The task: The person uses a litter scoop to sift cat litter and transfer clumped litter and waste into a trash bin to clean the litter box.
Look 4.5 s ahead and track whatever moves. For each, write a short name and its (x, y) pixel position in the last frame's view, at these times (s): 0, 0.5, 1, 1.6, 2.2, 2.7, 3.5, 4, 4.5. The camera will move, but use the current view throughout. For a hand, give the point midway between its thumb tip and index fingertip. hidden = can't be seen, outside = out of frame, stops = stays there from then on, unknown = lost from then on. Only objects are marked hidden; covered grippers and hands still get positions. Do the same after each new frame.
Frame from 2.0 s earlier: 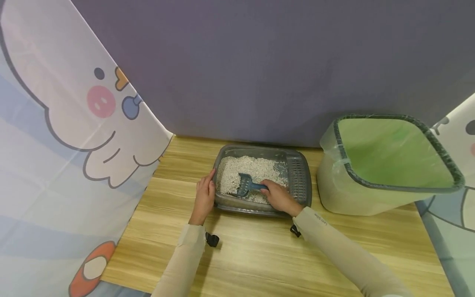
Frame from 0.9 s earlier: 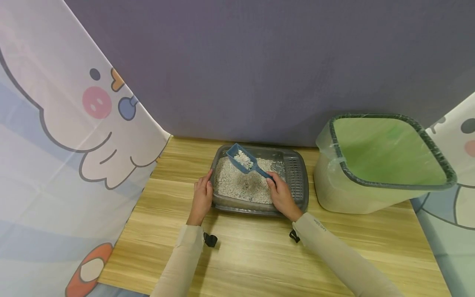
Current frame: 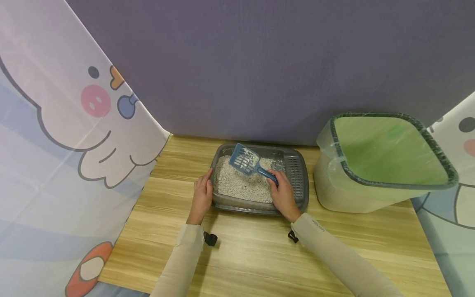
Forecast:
blue slotted litter scoop: (251, 163) (253, 163) (294, 136) (402, 141) (356, 147) (273, 184) (237, 182) (240, 175) (248, 164)
right hand: (268, 176) (271, 175) (327, 155) (459, 163) (396, 174) (287, 188) (248, 185) (256, 182) (270, 175)

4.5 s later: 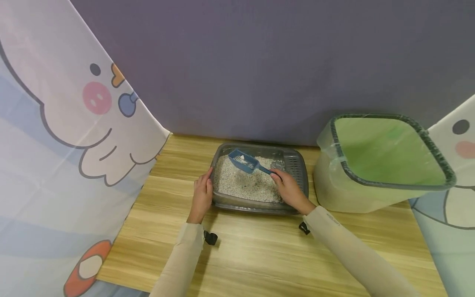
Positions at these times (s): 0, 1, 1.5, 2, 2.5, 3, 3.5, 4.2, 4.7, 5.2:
blue slotted litter scoop: (249, 163) (263, 156) (343, 132) (392, 141) (331, 152) (271, 190) (272, 199) stops
left hand: (208, 175) (208, 177) (208, 177) (208, 177) (208, 177) (208, 177) (223, 151) (246, 147) stops
right hand: (270, 174) (286, 168) (381, 153) (434, 161) (369, 178) (287, 196) (288, 167) (274, 144) (272, 152) (274, 155)

